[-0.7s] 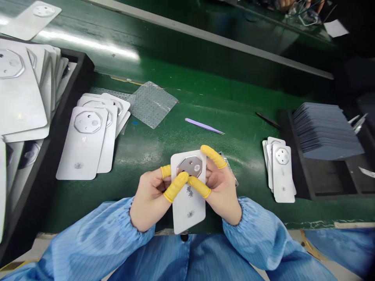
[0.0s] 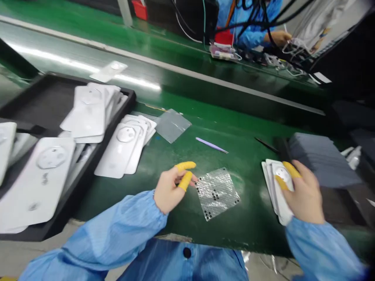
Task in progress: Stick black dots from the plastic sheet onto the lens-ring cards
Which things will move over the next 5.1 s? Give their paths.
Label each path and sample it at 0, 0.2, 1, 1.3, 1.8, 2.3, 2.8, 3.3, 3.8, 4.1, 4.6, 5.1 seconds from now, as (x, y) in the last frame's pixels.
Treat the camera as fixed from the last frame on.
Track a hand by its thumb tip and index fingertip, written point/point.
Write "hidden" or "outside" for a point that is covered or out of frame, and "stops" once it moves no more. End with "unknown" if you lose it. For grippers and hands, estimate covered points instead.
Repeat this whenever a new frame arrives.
white lens-ring card: (118, 150) (118, 150) (118, 150) (118, 150) (124, 145) (175, 162) (201, 182) (201, 182) (180, 164) (186, 179) (194, 189) (194, 189)
clear plastic sheet with black dots: (217, 193) (217, 193) (218, 176) (214, 176) (215, 181) (215, 181) (215, 181) (215, 181) (215, 181) (214, 182) (216, 176) (222, 165)
left hand: (193, 177)/(195, 169) (192, 177)/(192, 170) (200, 186)/(204, 187) (198, 190)/(204, 190) (133, 151)/(134, 137) (173, 158)/(165, 143) (202, 181)/(199, 163) (196, 189)/(197, 166) (180, 166)/(175, 141) (195, 170)/(191, 164) (208, 179)/(204, 180) (198, 179)/(203, 173)
right hand: (278, 177)/(282, 166) (221, 192)/(220, 178) (207, 191)/(200, 184) (204, 186)/(201, 181) (206, 189)/(201, 186) (213, 186)/(213, 180) (207, 189)/(202, 178) (205, 192)/(204, 178) (216, 183)/(218, 167) (218, 183)/(214, 177) (227, 183)/(217, 179) (210, 178)/(202, 178)

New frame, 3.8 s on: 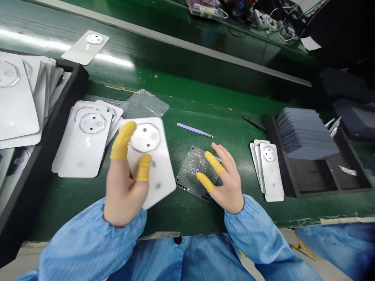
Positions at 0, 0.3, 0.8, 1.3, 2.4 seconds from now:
white lens-ring card: (149, 162) (164, 176) (172, 188) (172, 188) (173, 184)
clear plastic sheet with black dots: (197, 173) (197, 174) (199, 167) (203, 155) (197, 149)
left hand: (154, 162)/(143, 131) (175, 163)/(173, 155) (191, 171)/(188, 171) (180, 172)/(186, 164) unknown
right hand: (201, 173)/(201, 156) (204, 171)/(199, 167) (213, 171)/(201, 169) (192, 171)/(182, 172) (190, 167)/(183, 163)

